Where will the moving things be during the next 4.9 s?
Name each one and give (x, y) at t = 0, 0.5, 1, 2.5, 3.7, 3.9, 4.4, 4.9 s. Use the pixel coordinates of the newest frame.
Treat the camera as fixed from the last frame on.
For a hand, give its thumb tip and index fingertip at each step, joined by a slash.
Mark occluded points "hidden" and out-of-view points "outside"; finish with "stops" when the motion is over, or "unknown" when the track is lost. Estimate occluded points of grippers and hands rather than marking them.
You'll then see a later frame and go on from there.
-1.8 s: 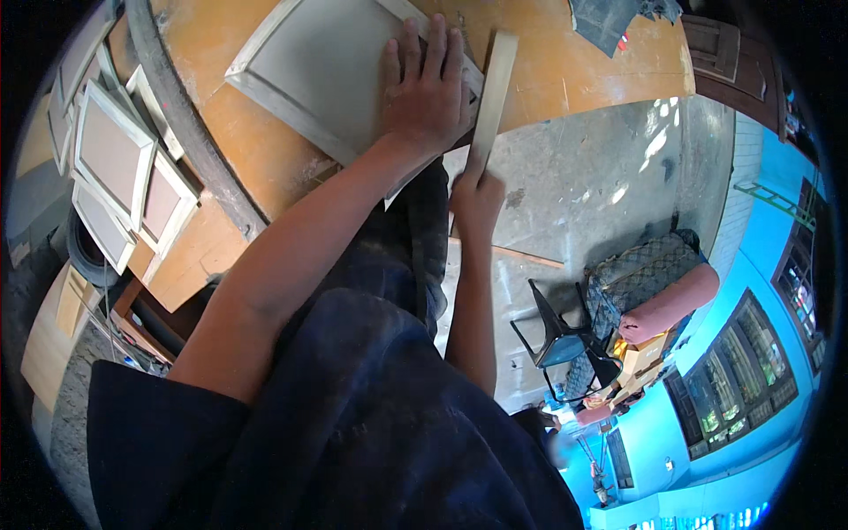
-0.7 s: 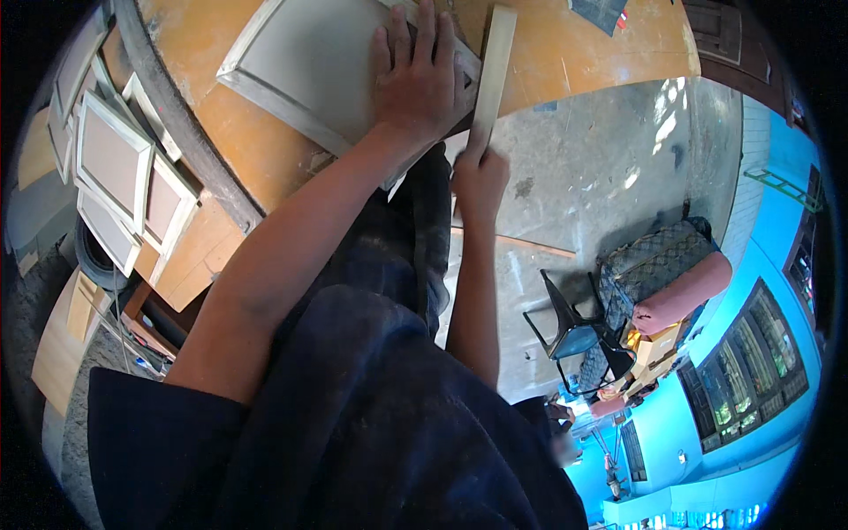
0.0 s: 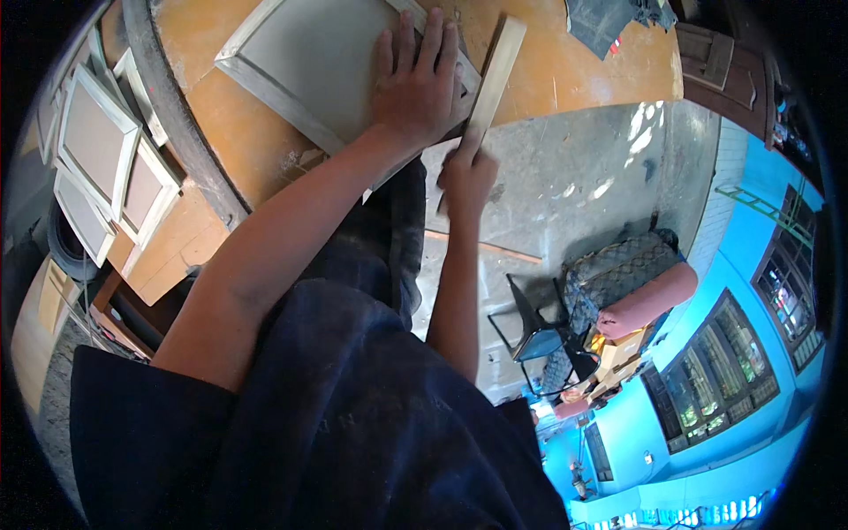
flat wooden sanding stick: (482, 114) (469, 170) (550, 139) hidden hidden hidden hidden hidden
left hand: (463, 78)/(455, 29) (464, 78)/(457, 31) (463, 72)/(459, 26) (216, 29)/outside unknown
right hand: (466, 142)/(449, 165) (460, 171)/(441, 202) (546, 148)/(511, 169) unknown

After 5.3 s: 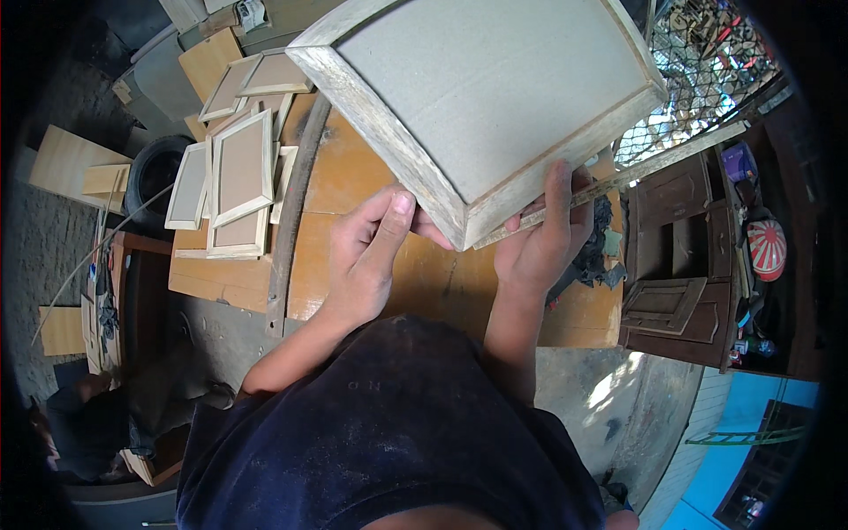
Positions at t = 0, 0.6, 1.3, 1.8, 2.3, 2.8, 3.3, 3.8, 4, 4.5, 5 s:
wooden picture frame with cardboard backing: (480, 87) (472, 101) (458, 100) (441, 135) (404, 236) (406, 252) (409, 258) (405, 265) stops
flat wooden sanding stick: (612, 184) (599, 175) (593, 172) (551, 166) (466, 236) (460, 336) (436, 327) (416, 347) (437, 326) (424, 337) (439, 327)
left hand: (405, 194)/(441, 206) (445, 223)/(439, 224) (398, 179)/(432, 215) (361, 196)/(366, 187) (375, 290)/(377, 287) (379, 301)/(372, 305) (412, 276)/(412, 246) stops
right hand: (569, 161)/(555, 158) (563, 158)/(552, 161) (552, 156)/(544, 171) (510, 175)/(507, 188) (449, 256)/(454, 257) (452, 357)/(469, 338) (423, 353)/(435, 329) (411, 365)/(424, 341) (418, 355)/(432, 331) (417, 361)/(430, 337) (419, 352)/(435, 330)

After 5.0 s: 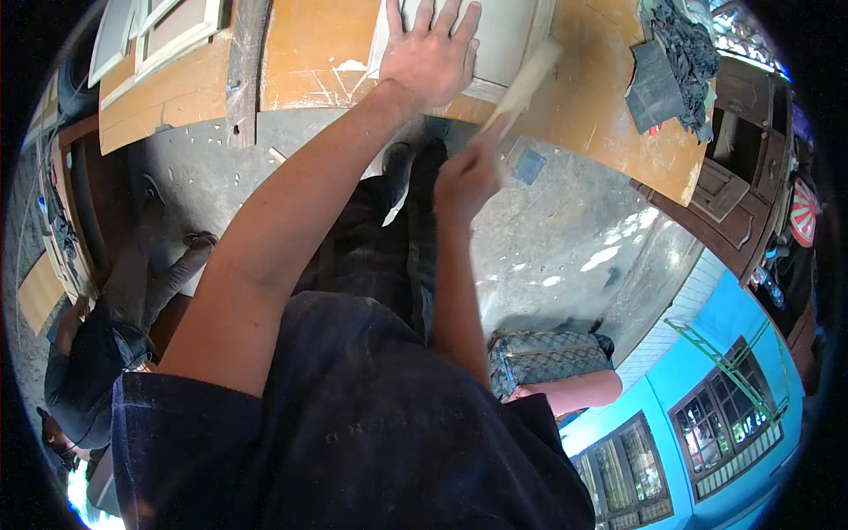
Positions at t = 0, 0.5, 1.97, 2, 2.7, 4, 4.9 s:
wooden picture frame with cardboard backing: (461, 24) (456, 21) (457, 9) (453, 7) outside hidden hidden
flat wooden sanding stick: (504, 117) (487, 118) (590, 88) (594, 83) outside hidden hidden
left hand: (474, 46)/(472, 5) (475, 48)/(473, 6) (466, 47)/(467, 8) (463, 46)/(463, 7) outside unknown
right hand: (469, 149)/(497, 120) (474, 146)/(493, 116) (563, 99)/(587, 86) (572, 92)/(592, 84) outside unknown

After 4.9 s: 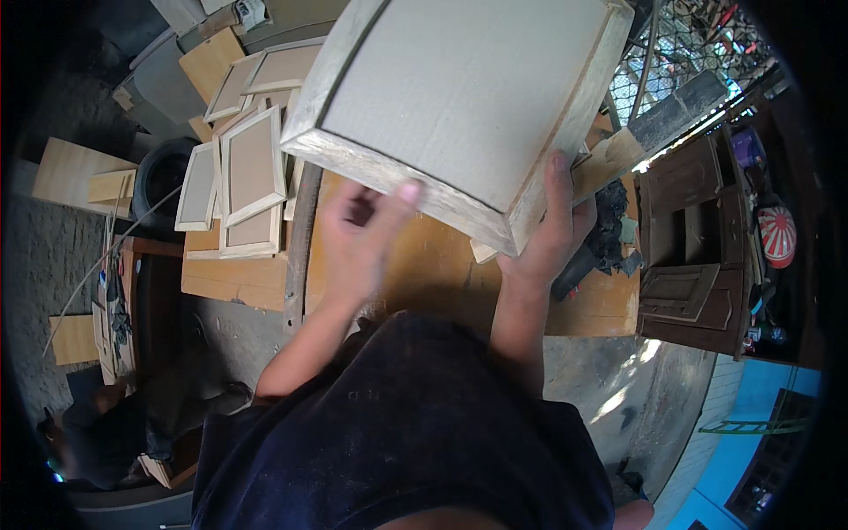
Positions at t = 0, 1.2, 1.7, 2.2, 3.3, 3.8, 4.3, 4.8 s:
wooden picture frame with cardboard backing: (461, 90) (440, 193) (428, 215) (403, 233) (411, 237) (409, 191) (429, 235) (442, 237)
flat wooden sanding stick: (612, 156) (614, 232) (605, 253) (563, 266) (578, 133) (595, 237) (505, 279) (464, 345)
left hand: (408, 184)/(404, 182) (283, 138)/(290, 122) (303, 175)/(303, 143) (345, 169)/(340, 146) (357, 141)/(353, 147) (358, 245)/(364, 240) (406, 278)/(406, 279) (445, 246)/(442, 216)
right hand: (560, 154)/(547, 131) (557, 261)/(557, 234) (568, 277)/(561, 242) (556, 286)/(542, 248) (571, 203)/(571, 187) (564, 252)/(555, 250) (495, 317)/(495, 310) (456, 370)/(470, 347)

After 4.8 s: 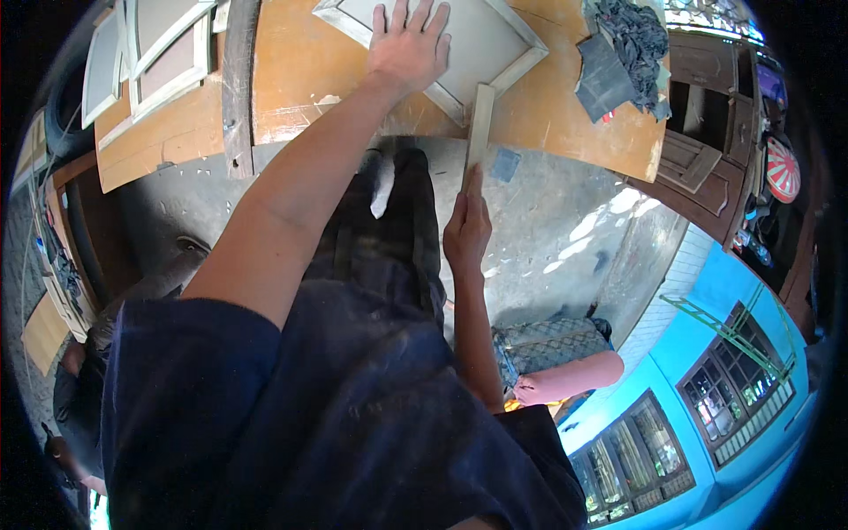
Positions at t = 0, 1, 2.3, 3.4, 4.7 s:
wooden picture frame with cardboard backing: (444, 29) (447, 39) (458, 49) hidden (470, 57)
flat wooden sanding stick: (474, 162) (462, 127) (467, 127) (474, 109) (452, 157)
right hand: (463, 193)/(482, 164) (443, 162)/(459, 130) (445, 168)/(464, 134) (442, 148)/(467, 120) (436, 179)/(457, 151)

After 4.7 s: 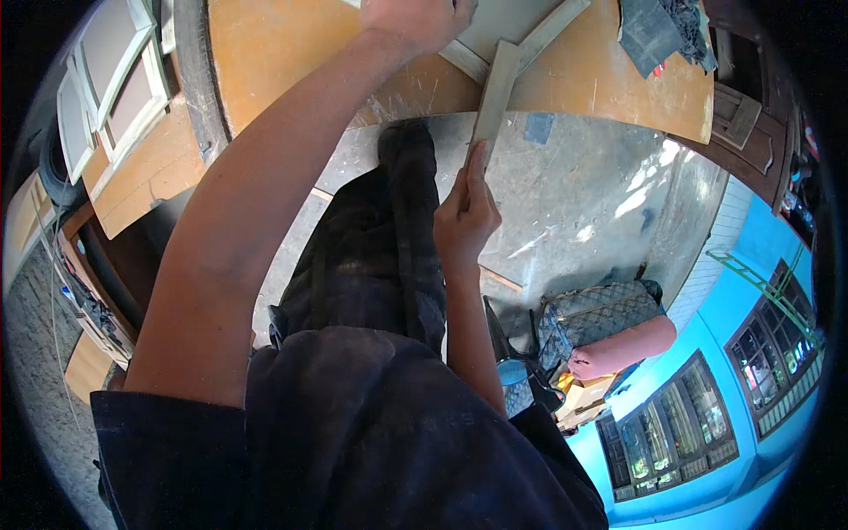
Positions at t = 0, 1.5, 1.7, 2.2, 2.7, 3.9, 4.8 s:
flat wooden sanding stick: (484, 132) (506, 97) (501, 115) (505, 108) (504, 69) (498, 138) (518, 65)
right hand: (468, 160)/(488, 124) (492, 152)/(506, 107) (493, 166)/(504, 121) (501, 160)/(504, 118) (494, 126)/(502, 80) (485, 177)/(502, 136) (500, 132)/(511, 85)

